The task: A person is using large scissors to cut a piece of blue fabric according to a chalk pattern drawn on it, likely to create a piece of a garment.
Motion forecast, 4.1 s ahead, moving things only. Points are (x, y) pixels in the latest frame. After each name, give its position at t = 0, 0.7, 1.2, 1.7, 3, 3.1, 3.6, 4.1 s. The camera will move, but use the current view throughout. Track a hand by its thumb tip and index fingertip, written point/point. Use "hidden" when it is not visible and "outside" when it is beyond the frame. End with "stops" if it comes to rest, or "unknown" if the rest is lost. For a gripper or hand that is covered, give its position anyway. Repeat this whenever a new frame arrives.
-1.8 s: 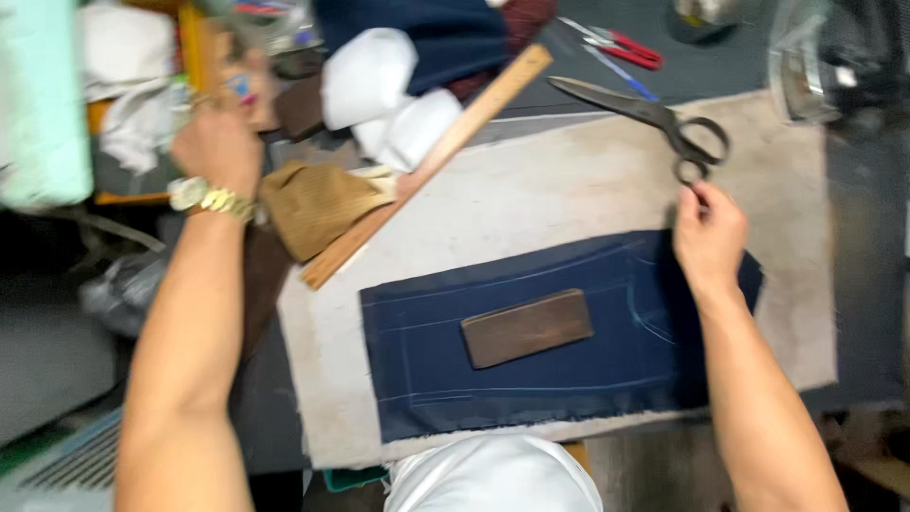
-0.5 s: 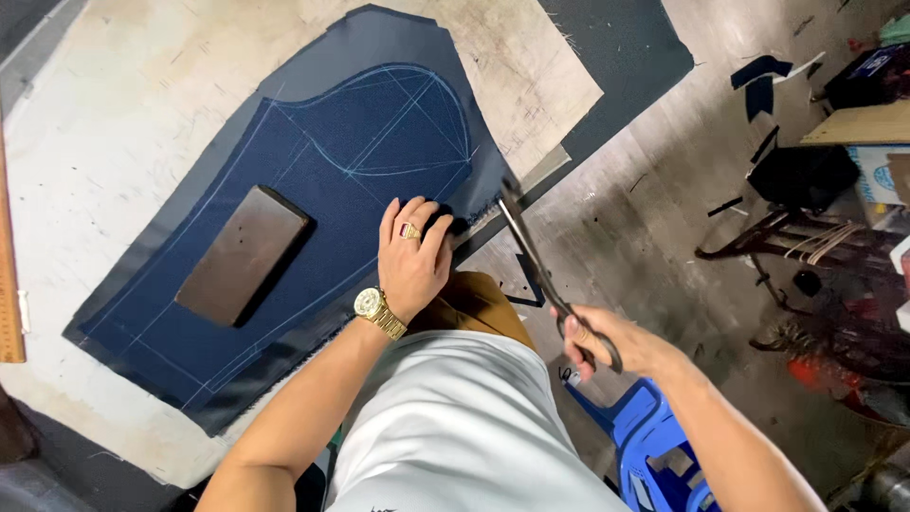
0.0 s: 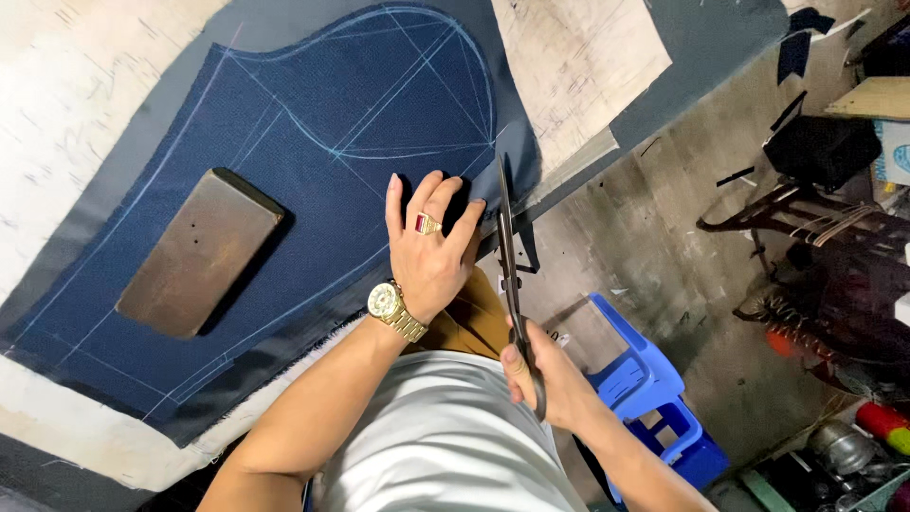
large black tailor's scissors: (513, 292) (499, 284) (504, 273) (512, 271) (508, 281) (507, 282) (500, 275) (497, 267)
right hand: (504, 349)/(496, 332) (482, 339)/(479, 340) (478, 325)/(485, 321) (492, 324)/(504, 321) (484, 335)/(492, 334) (482, 334)/(489, 337) (475, 327)/(482, 329) (469, 322)/(473, 319)

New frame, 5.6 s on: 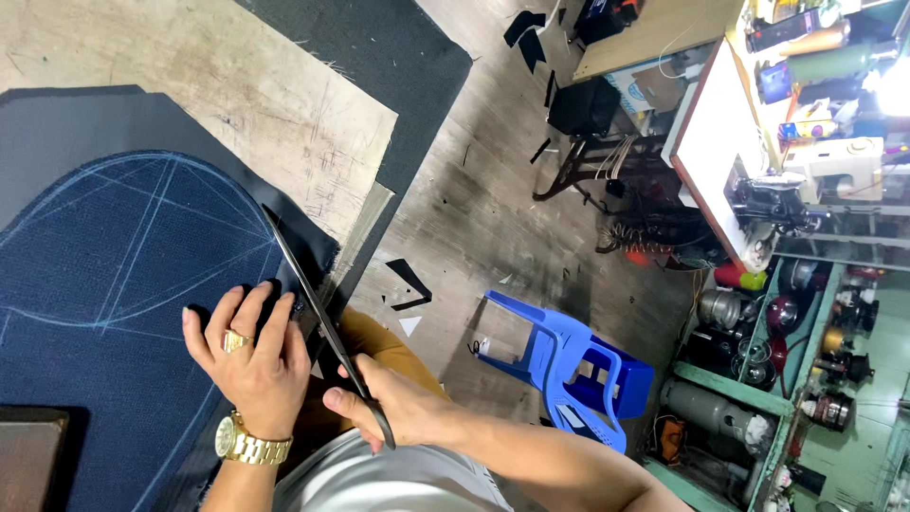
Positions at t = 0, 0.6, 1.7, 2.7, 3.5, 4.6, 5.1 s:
large black tailor's scissors: (324, 321) (329, 330) (331, 315) (342, 291) (335, 273) (331, 271) (340, 264)
left hand: (277, 313)/(290, 302) (278, 311)/(287, 293) (273, 318)/(275, 301) (282, 321)/(282, 299) (285, 313)/(290, 299) (278, 320)/(269, 306) (285, 316)/(276, 304)
right hand: (323, 395)/(339, 381) (332, 402)/(342, 377) (330, 377)/(341, 375) (350, 350)/(363, 347) (349, 337)/(376, 329) (341, 339)/(353, 319) (349, 328)/(368, 311)

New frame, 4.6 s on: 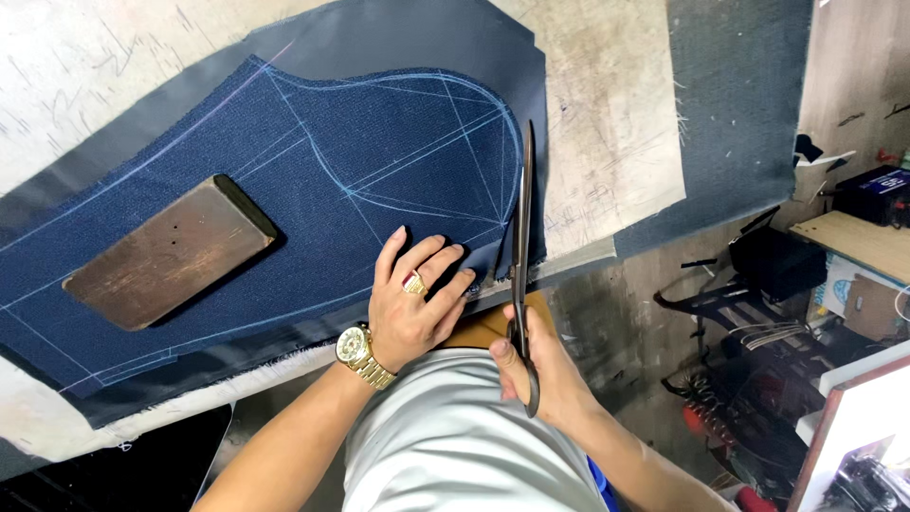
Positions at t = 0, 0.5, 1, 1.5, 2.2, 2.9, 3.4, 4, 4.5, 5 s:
large black tailor's scissors: (520, 273) (529, 272) (542, 269) (551, 264) (568, 254) (589, 236) (643, 280) (636, 241) (572, 240) (574, 227)
left hand: (463, 288)/(468, 272) (470, 287)/(473, 274) (468, 286)/(474, 273) (470, 289)/(477, 275) (470, 287)/(476, 274) (483, 293)/(489, 284) (465, 273)/(463, 276) (509, 258)/(497, 239) (479, 258)/(480, 241) (471, 259)/(471, 241)
right hand: (490, 339)/(497, 320) (500, 335)/(511, 322) (524, 333)/(528, 332) (537, 330)/(539, 324) (563, 325)/(569, 314) (599, 287)/(596, 295) (643, 368)/(630, 336) (642, 348)/(631, 338) (580, 309)/(572, 303) (579, 302)/(577, 285)

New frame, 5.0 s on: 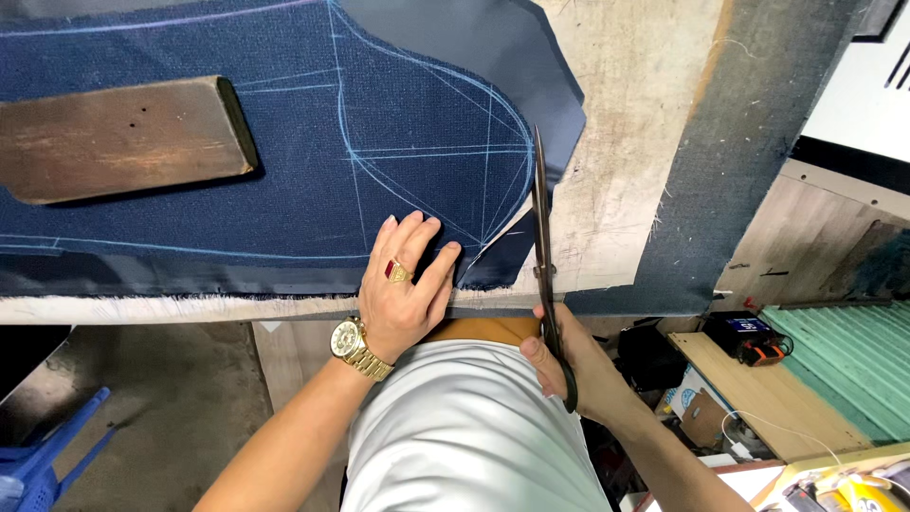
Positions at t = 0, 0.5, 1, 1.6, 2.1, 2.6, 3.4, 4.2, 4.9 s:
large black tailor's scissors: (545, 270) (557, 269) (571, 258) (586, 242) (599, 230) (607, 218) (617, 188) (623, 186) (625, 168)
right hand: (525, 340)/(526, 323) (544, 335)/(548, 330) (562, 329)/(567, 316) (585, 328)/(586, 304) (604, 321)/(610, 299) (616, 309)/(623, 287) (641, 279)/(645, 256) (656, 273)/(649, 250) (662, 249)/(665, 235)

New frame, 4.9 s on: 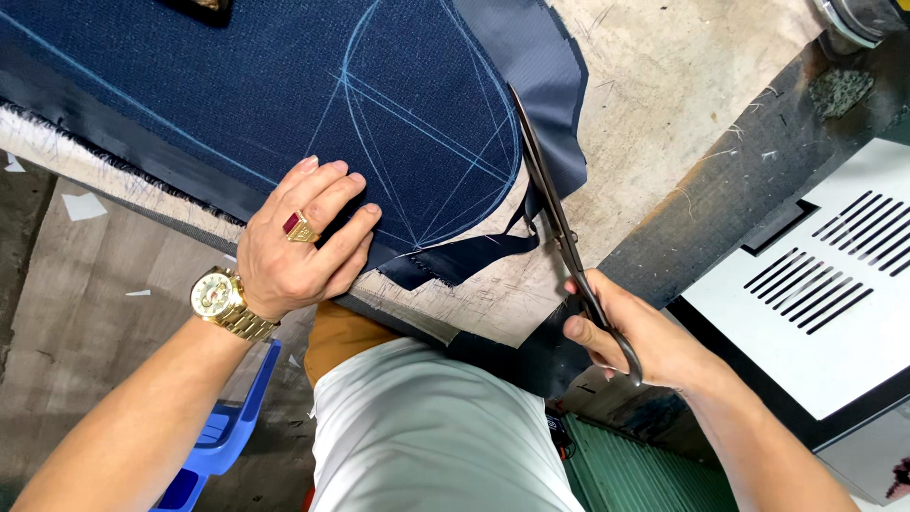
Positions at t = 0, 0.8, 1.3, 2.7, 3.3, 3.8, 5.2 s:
large black tailor's scissors: (564, 239) (576, 230) (580, 305) (577, 191) (574, 181) (564, 177) (485, 153)
left hand: (371, 227)/(380, 210) (376, 246)/(390, 233) (467, 165)/(482, 115) (472, 171)/(501, 158) (467, 170)/(493, 160) (450, 175)/(474, 157) (393, 187)/(376, 156)
right hand: (563, 323)/(565, 314) (590, 332)/(583, 308) (648, 399)/(581, 363) (596, 290)/(593, 269) (596, 283)/(589, 252) (575, 276)/(592, 264) (453, 257)/(476, 242)

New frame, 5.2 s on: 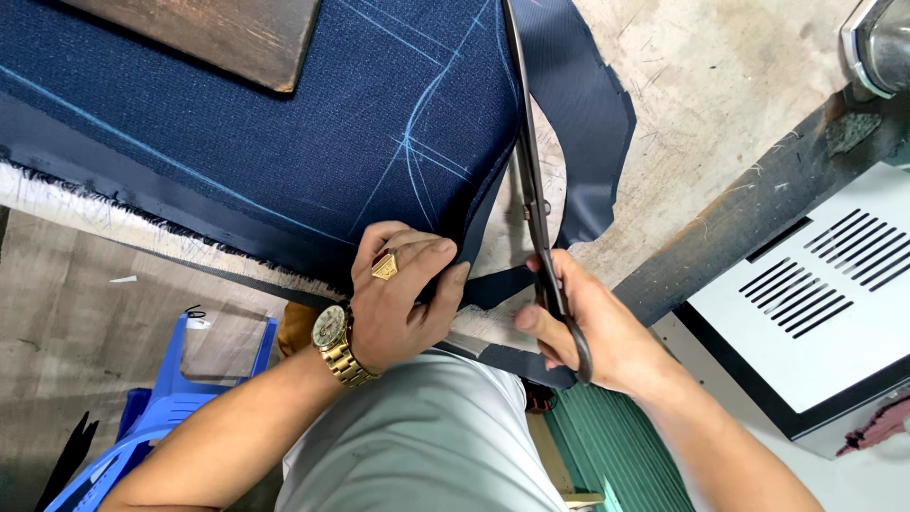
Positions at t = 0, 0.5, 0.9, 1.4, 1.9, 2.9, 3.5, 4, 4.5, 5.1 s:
large black tailor's scissors: (536, 209) (512, 208) (498, 194) (486, 181) (569, 267) (632, 316) (578, 350) (545, 315) (530, 312) (534, 312)
blue fabric with chalk pattern: (320, 128) (318, 129) (316, 126) (310, 127) (354, 139) stops
dark blue fabric offcut strip: (599, 149) (599, 149) (599, 149) (599, 149) (599, 149) (649, 205) (270, 402) hidden hidden hidden
left hand: (462, 260)/(454, 241) (433, 258)/(419, 238) (413, 257)/(386, 230) (408, 257)/(383, 229) (489, 295)/(494, 254) (441, 346)/(440, 337) (293, 399)/(292, 406) (403, 325)/(354, 288) (402, 310)/(359, 282) (402, 311)/(358, 282)
right hand: (514, 317)/(522, 287) (480, 308)/(487, 283) (451, 282)/(466, 267) (433, 272)/(448, 256) (528, 331)/(523, 318) (609, 381)/(611, 360) (613, 408)/(581, 363) (588, 388)/(585, 371) (569, 387)/(556, 361) (566, 384)/(575, 364)

